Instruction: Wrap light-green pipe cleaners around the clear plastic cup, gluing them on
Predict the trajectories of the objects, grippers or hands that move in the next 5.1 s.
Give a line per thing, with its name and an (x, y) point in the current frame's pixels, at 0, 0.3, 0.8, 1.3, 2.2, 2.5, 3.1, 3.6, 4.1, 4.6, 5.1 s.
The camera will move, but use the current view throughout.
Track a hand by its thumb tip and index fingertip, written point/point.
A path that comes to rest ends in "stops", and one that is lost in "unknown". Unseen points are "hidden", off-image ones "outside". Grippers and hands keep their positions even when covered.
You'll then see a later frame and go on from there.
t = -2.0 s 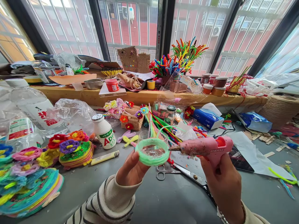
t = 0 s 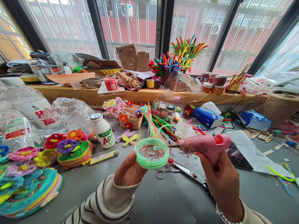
clear plastic cup wrapped in light-green pipe cleaners: (152, 152) (152, 152) (153, 153) (153, 154) (154, 156) (147, 153) (128, 145) (121, 135) (129, 132) (132, 132) (141, 139)
pink hot glue gun: (208, 146) (207, 146) (206, 146) (204, 146) (197, 145) (201, 143) (211, 144) (201, 155) (200, 173) stops
light-green pipe cleaner: (159, 129) (159, 129) (159, 129) (159, 129) (159, 129) (159, 129) (159, 129) (159, 129) (159, 129) (176, 126) (236, 154)
left hand: (136, 150)/(150, 141) (137, 150)/(152, 141) (137, 150)/(152, 139) (138, 152)/(151, 141) (139, 154)/(152, 142) (128, 146)/(150, 141) (110, 145)/(140, 134) (102, 139)/(133, 125) (116, 134)/(134, 128) (117, 135)/(135, 125) (128, 138)/(136, 132)
right hand: (200, 155)/(206, 157) (200, 154)/(205, 155) (200, 154)/(206, 158) (199, 154)/(207, 159) (196, 154)/(205, 161) (195, 151)/(207, 157) (205, 149)/(214, 153) (200, 159)/(204, 161) (193, 148)/(191, 145) (175, 133)/(169, 134) (193, 154)/(188, 143)

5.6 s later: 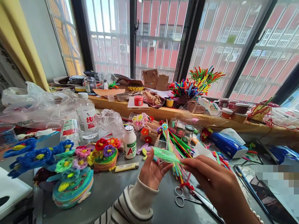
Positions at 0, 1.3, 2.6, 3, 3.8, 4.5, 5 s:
light-green pipe cleaner: (183, 162) (183, 162) (180, 162) (180, 162) (181, 164) (183, 168) (187, 173)
left hand: (155, 148)/(161, 150) (161, 153)/(167, 151) (161, 153)/(165, 153) (163, 158)/(168, 153) (169, 162)/(166, 152) (166, 161)/(163, 146) (165, 161)/(166, 148)
right hand: (190, 168)/(182, 164) (186, 165)/(182, 163) (183, 165)/(179, 164) (183, 166)/(179, 165) (181, 169)/(177, 168) (180, 170)/(178, 165) (182, 170)/(177, 168)

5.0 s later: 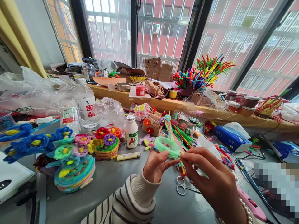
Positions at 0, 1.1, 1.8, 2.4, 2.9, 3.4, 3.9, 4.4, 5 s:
clear plastic cup wrapped in light-green pipe cleaners: (168, 146) (165, 144) (166, 145) (168, 146) (170, 147) (170, 147) (171, 148) (174, 153) (172, 148)
light-green pipe cleaner: (192, 164) (189, 162) (191, 160) (188, 158) (188, 159) (186, 158) (187, 157) (189, 162) (184, 153)
left hand: (168, 151)/(169, 139) (164, 150)/(166, 137) (162, 149)/(169, 140) (163, 151)/(173, 141) (164, 152)/(174, 137) (161, 152)/(175, 137) (160, 149)/(178, 142) (160, 154)/(180, 146) (162, 148)/(179, 145)
right hand: (186, 162)/(182, 159) (185, 161)/(182, 158) (187, 160)/(185, 159) (188, 158)/(186, 159) (188, 159)/(187, 159) (188, 159)/(190, 160) (191, 159)/(192, 161) (195, 163)/(197, 167) (191, 154)/(190, 156)

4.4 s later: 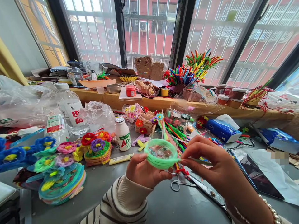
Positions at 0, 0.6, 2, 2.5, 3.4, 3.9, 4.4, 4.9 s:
clear plastic cup wrapped in light-green pipe cleaners: (161, 152) (160, 148) (168, 157) (170, 165) (171, 163) (172, 168) (171, 168) (175, 172)
light-green pipe cleaner: (176, 161) (172, 152) (177, 166) (178, 177) (178, 175) (179, 185) (177, 184) (181, 190)
left hand: (147, 155)/(167, 145) (150, 149)/(167, 144) (156, 156)/(174, 152) (154, 162)/(177, 160) (158, 160)/(179, 159) (156, 170)/(181, 163) (155, 164)/(179, 164) (159, 172)/(183, 168)
right hand: (181, 160)/(184, 164) (178, 152)/(179, 154) (185, 166)/(177, 153) (188, 177)/(183, 170) (186, 172)/(187, 170) (190, 179)/(191, 180) (189, 180)/(187, 177) (191, 183)/(193, 183)

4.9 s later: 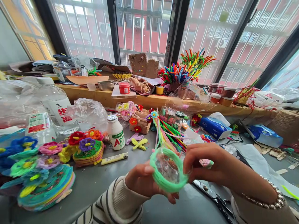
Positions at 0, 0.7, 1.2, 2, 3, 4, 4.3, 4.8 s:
light-green pipe cleaner: (174, 186) (174, 193) (174, 193) (174, 191) (172, 189) stops

